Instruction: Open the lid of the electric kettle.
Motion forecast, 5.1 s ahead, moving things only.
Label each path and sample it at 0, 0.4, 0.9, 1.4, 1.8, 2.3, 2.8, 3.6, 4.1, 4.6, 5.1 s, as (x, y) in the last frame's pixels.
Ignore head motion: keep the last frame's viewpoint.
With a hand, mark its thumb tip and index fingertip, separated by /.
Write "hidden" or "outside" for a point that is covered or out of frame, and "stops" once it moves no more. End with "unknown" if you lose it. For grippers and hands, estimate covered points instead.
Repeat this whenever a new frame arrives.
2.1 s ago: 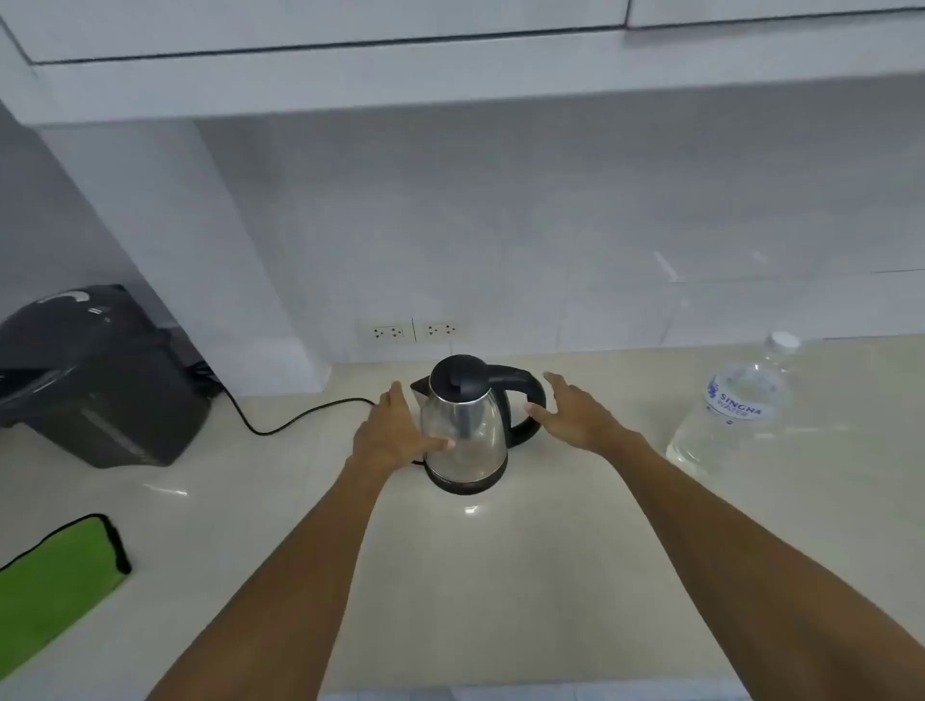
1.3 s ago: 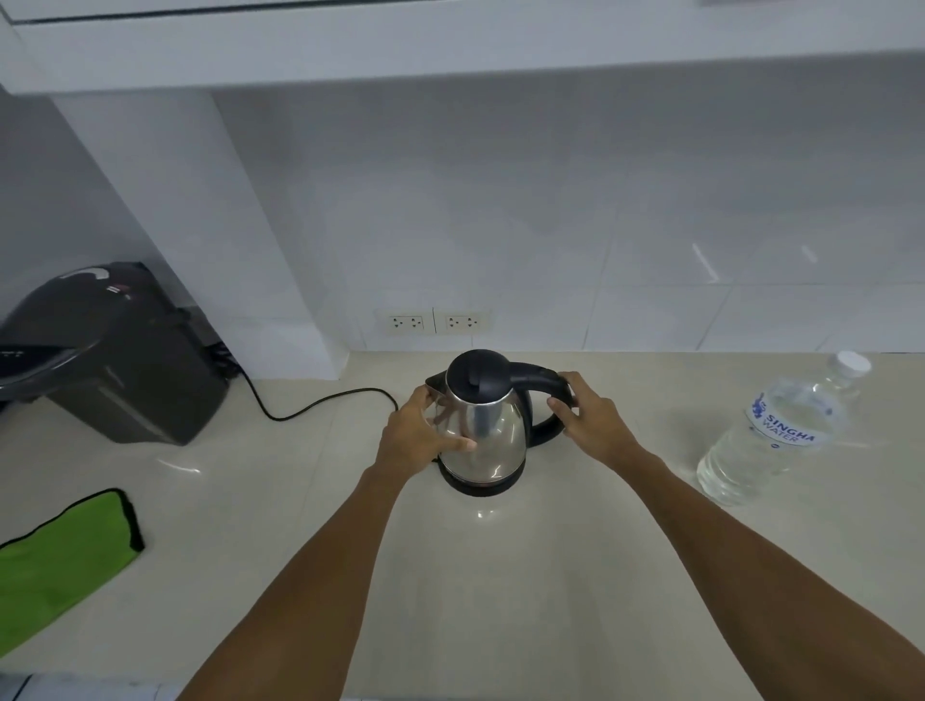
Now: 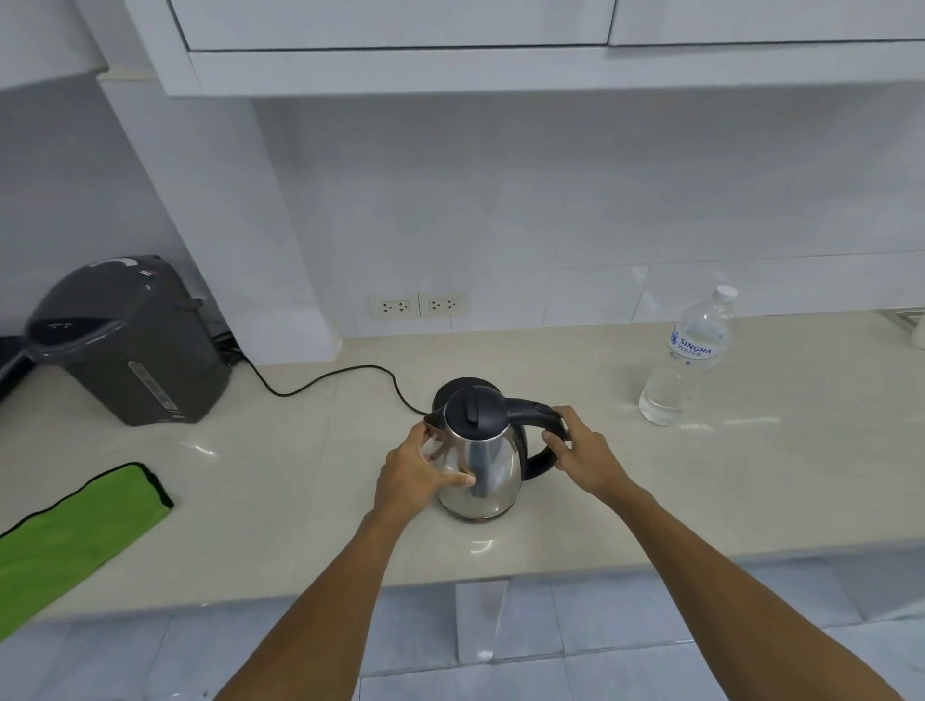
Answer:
right hand: (548, 434)/(545, 419) (541, 432)/(538, 418) (537, 425)/(535, 409) (539, 423)/(536, 402) (469, 375)/(486, 359) (458, 398)/(475, 387) (471, 390)/(477, 382) (480, 369)/(483, 361) (506, 360)/(502, 353) (531, 365)/(525, 362) (549, 378)/(540, 377)

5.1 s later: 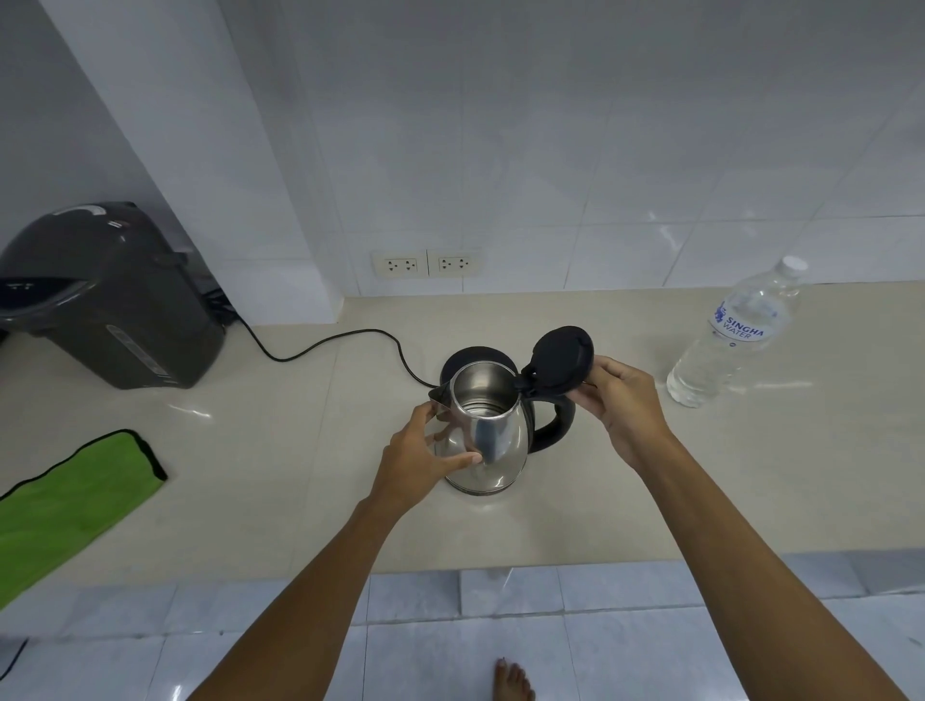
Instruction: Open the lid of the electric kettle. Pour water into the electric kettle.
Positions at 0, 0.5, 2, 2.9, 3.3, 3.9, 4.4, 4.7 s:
clear plastic Singha water bottle: (734, 335) (734, 335) (734, 335) (740, 327) (745, 343) (737, 431) (593, 510) (500, 507)
white bottle cap: (792, 266) (792, 266) (792, 266) (787, 266) (800, 275) (822, 334) (744, 346) (694, 354)
left hand: (482, 459)/(449, 408) (481, 460)/(448, 407) (746, 391)/(702, 339) (760, 361)/(716, 330) (752, 379)/(727, 345) (750, 472)/(721, 418) (619, 547)/(589, 474) (527, 539)/(504, 470)
right hand: (575, 365)/(564, 363) (581, 380)/(569, 370) (801, 349)/(824, 293) (773, 255)/(800, 260) (783, 266)/(807, 269) (800, 331)/(806, 331) (637, 372)/(675, 391) (532, 380)/(543, 378)

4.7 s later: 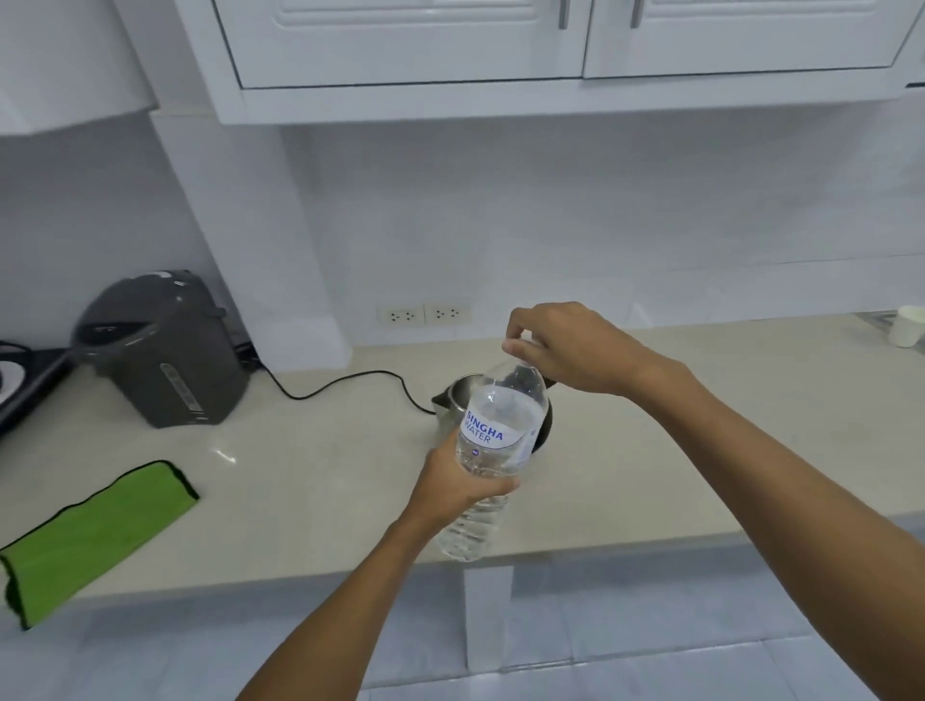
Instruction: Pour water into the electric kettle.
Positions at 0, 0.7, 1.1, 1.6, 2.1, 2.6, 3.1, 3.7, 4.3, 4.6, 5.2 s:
clear plastic Singha water bottle: (491, 451) (404, 456) (394, 461) (375, 459) (377, 457) (376, 458) (374, 460) (374, 457) (380, 462) (396, 462) (418, 448)
white bottle cap: (621, 330) (532, 345) (534, 360) (540, 367) (547, 375) (547, 378) (546, 378) (546, 382) (520, 378) (495, 375) (467, 349)
left hand: (515, 484)/(494, 436) (425, 481)/(416, 445) (414, 482)/(402, 449) (398, 480)/(385, 453) (401, 479)/(383, 447) (402, 480)/(385, 446) (401, 481)/(382, 448) (400, 478)/(382, 446) (404, 481)/(393, 451) (418, 486)/(403, 449) (440, 480)/(420, 439)
right hand: (505, 340)/(513, 344) (526, 353)/(507, 353) (529, 368)/(512, 367) (535, 373)/(518, 370) (539, 381)/(521, 378) (539, 384)/(521, 380) (538, 387)/(522, 381) (539, 390)/(523, 385) (519, 380)/(509, 379) (491, 382)/(482, 370) (470, 352)/(463, 343)

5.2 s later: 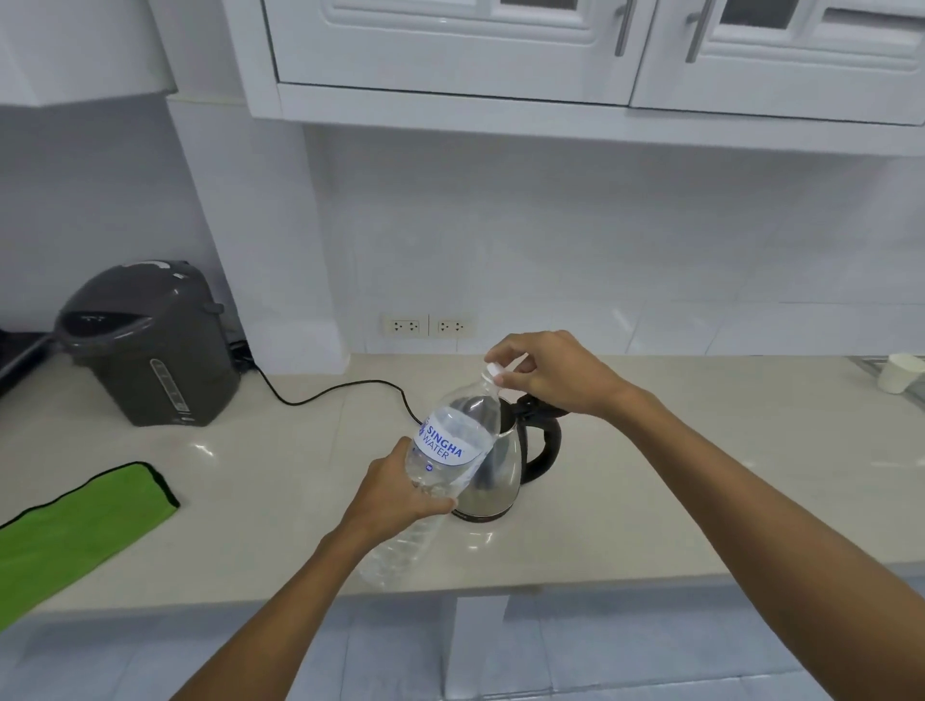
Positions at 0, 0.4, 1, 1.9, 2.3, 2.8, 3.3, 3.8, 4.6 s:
clear plastic Singha water bottle: (432, 473) (432, 477) (439, 480) (614, 486) (690, 431) (706, 382) (703, 365) (708, 362) (688, 372)
white bottle cap: (494, 373) (493, 375) (567, 385) (666, 398) (728, 361) (726, 334) (722, 323) (728, 321) (717, 327)
left hand: (452, 507)/(431, 462) (456, 505)/(434, 457) (461, 514)/(434, 470) (626, 528)/(595, 482) (692, 478)/(663, 446) (704, 425)/(674, 395) (704, 407)/(671, 378) (695, 421)/(649, 399) (577, 512)/(538, 475)
right hand: (496, 376)/(489, 365) (509, 378)/(488, 367) (480, 362)/(516, 380) (626, 418)/(647, 416) (683, 425)/(703, 385) (696, 389)/(703, 350) (695, 375)/(700, 336) (698, 388)/(714, 357) (607, 466)/(624, 435)

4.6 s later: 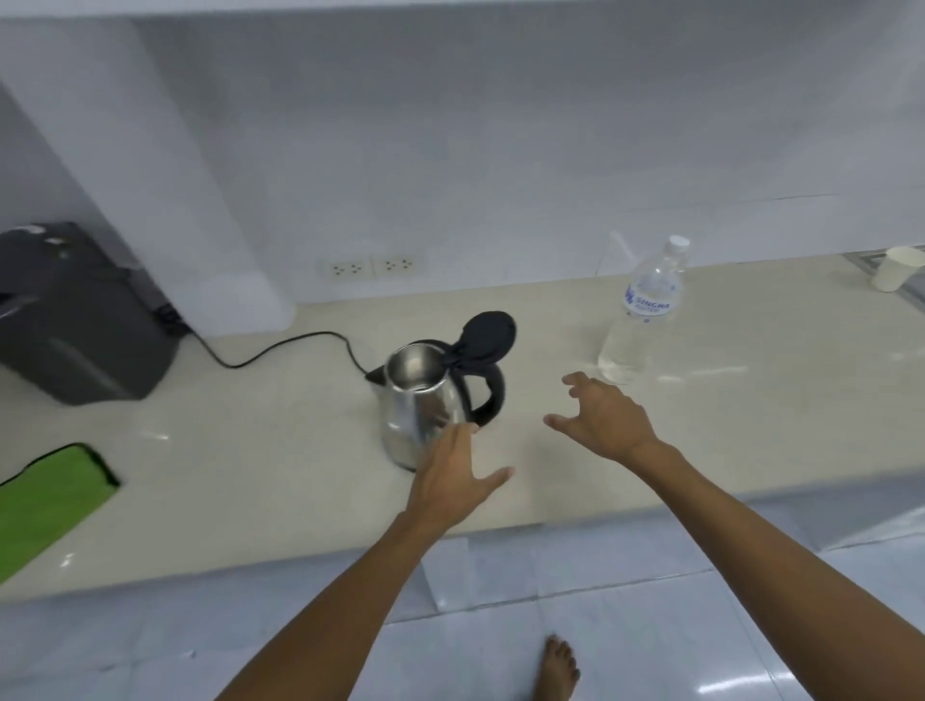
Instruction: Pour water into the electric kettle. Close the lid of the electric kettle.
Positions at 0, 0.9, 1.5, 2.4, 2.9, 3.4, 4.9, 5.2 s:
stainless steel electric kettle: (426, 402) (425, 405) (421, 405) (423, 409) (423, 410) (423, 410) (429, 409) (429, 354)
left hand: (512, 465)/(476, 427) (410, 398)/(386, 362) (408, 398)/(385, 366) (403, 399)/(385, 369) (402, 399)/(385, 368) (402, 400)/(386, 369) (420, 423)/(393, 384) (420, 361)/(390, 329)
right hand: (543, 414)/(567, 377) (488, 356)/(492, 303) (425, 361)/(401, 305) (407, 391)/(395, 340) (407, 394)/(392, 330) (406, 395)/(394, 332) (491, 387)/(499, 379) (494, 329)/(503, 322)

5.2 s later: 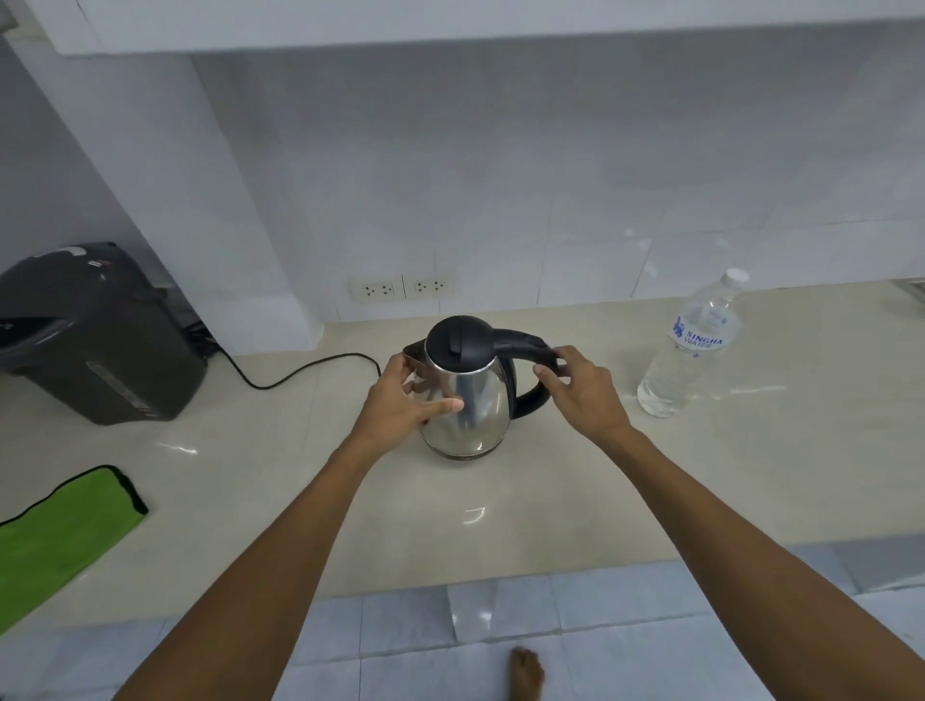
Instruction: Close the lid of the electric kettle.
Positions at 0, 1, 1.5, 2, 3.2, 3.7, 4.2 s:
stainless steel electric kettle: (467, 387) (467, 352) (462, 356) stops
left hand: (465, 401)/(431, 364) (463, 352)/(435, 321) (459, 355)/(427, 328) (456, 360)/(426, 330) stops
right hand: (540, 366)/(547, 358) (524, 333)/(530, 330) (519, 336)/(526, 330) (519, 315)/(521, 334) (519, 309)/(523, 334) stops

